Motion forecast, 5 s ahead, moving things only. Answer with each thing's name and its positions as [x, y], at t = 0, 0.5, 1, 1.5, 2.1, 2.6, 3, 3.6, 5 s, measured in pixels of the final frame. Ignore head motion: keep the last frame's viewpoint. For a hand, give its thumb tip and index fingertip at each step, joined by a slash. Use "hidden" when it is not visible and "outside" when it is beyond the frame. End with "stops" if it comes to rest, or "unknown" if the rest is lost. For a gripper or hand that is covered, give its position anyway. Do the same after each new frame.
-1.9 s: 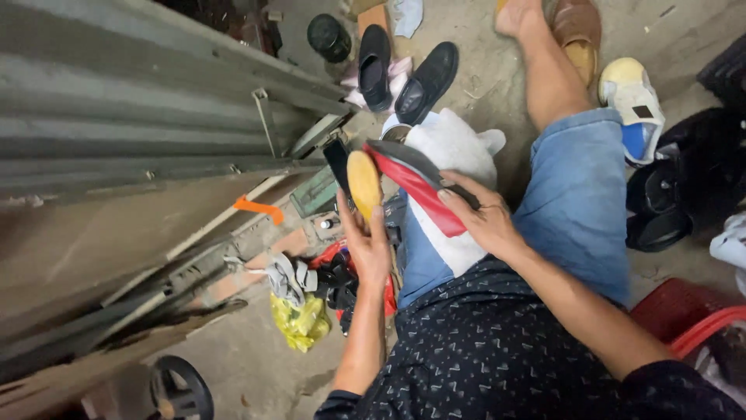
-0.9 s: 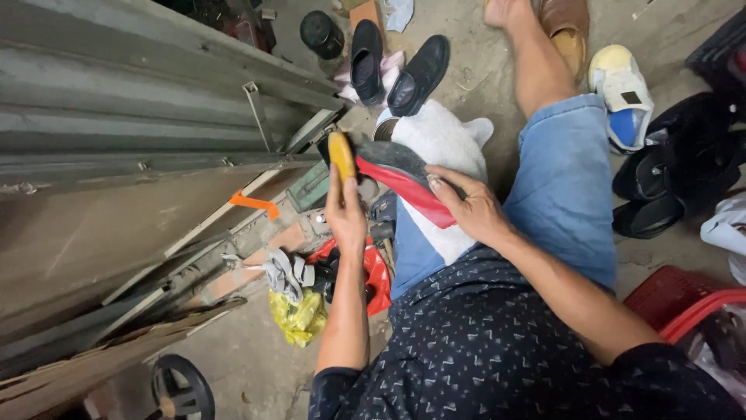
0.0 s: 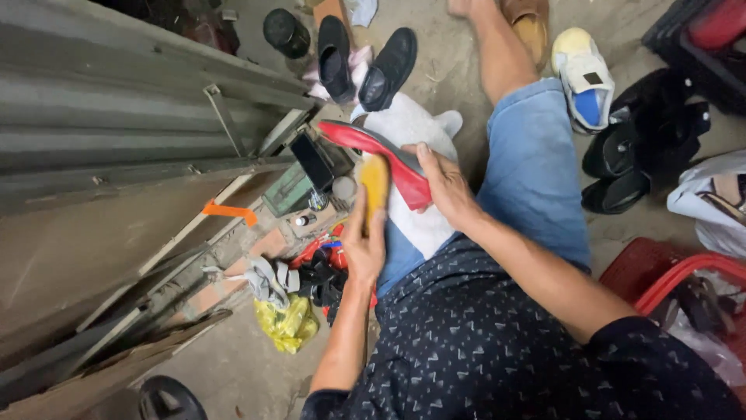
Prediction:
yellow wooden shoe brush: [374, 187] [392, 176] [366, 146] [369, 136] [373, 136] [366, 131] [400, 161] [429, 196] [365, 161]
red flat shoe: [382, 157] [392, 148] [402, 161] [431, 159] [423, 158] [420, 157] [424, 152] [399, 134] [403, 158]
left hand: [381, 211]/[363, 184] [403, 201]/[386, 176] [369, 174]/[352, 149] [381, 163]/[363, 134] [381, 161]/[368, 133] [374, 156]/[361, 125] [398, 189]/[389, 161] [427, 225]/[418, 193] [374, 184]/[357, 157]
right hand: [420, 143]/[403, 147] [435, 133]/[416, 145] [432, 147]/[421, 155] [471, 147]/[447, 193] [433, 204]/[435, 157] [432, 201]/[436, 152] [442, 172]/[432, 154] [452, 128]/[424, 140] [436, 171]/[423, 159]

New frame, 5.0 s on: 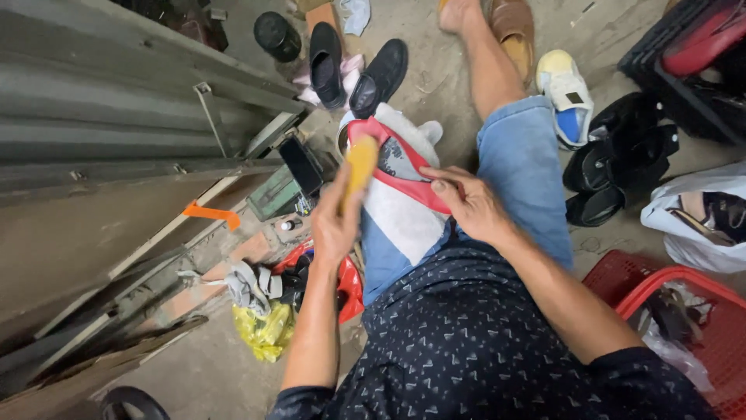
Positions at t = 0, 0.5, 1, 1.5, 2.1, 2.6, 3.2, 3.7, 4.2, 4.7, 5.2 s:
yellow wooden shoe brush: [360, 167] [407, 215] [394, 190] [379, 197] [332, 156] [330, 163] [331, 163] [336, 163] [345, 165] [341, 187] [365, 189]
red flat shoe: [399, 166] [399, 165] [429, 135] [366, 185] [390, 198] [392, 200] [404, 195] [412, 183] [412, 177] [389, 177] [505, 116]
left hand: [368, 191]/[352, 163] [409, 243]/[397, 212] [398, 220]/[379, 188] [381, 225]/[364, 195] [338, 188]/[318, 159] [342, 190]/[324, 163] [339, 191]/[316, 162] [340, 187]/[323, 158] [350, 189]/[332, 160] [344, 216]/[326, 190] [364, 217]/[348, 189]
right hand: [431, 180]/[418, 168] [427, 175]/[416, 190] [428, 159]/[428, 145] [399, 191]/[383, 183] [413, 197]/[396, 180] [419, 200]/[402, 185] [432, 193]/[414, 184] [447, 183]/[428, 187] [444, 177]/[423, 194] [427, 176]/[418, 205] [555, 142]/[511, 162]

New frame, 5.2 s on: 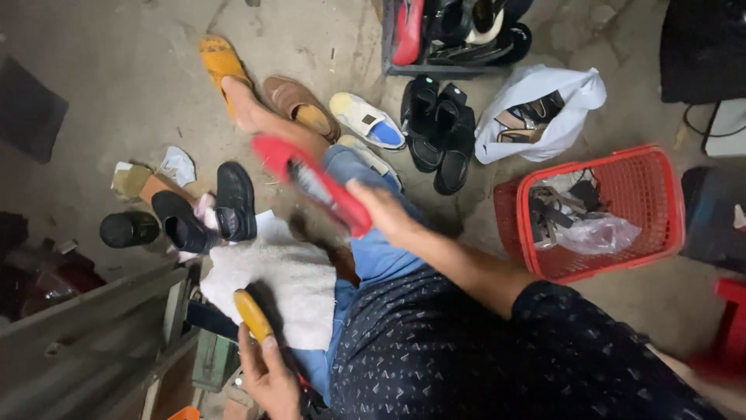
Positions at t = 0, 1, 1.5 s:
yellow wooden shoe brush: [254, 317] [237, 326] [237, 344]
red flat shoe: [312, 184] [452, 32] [436, 66]
left hand: [268, 341]/[242, 328] [253, 340]/[226, 337] [260, 360]/[231, 360]
right hand: [353, 181]/[341, 212] [478, 24]/[467, 25] [436, 159]/[428, 179]

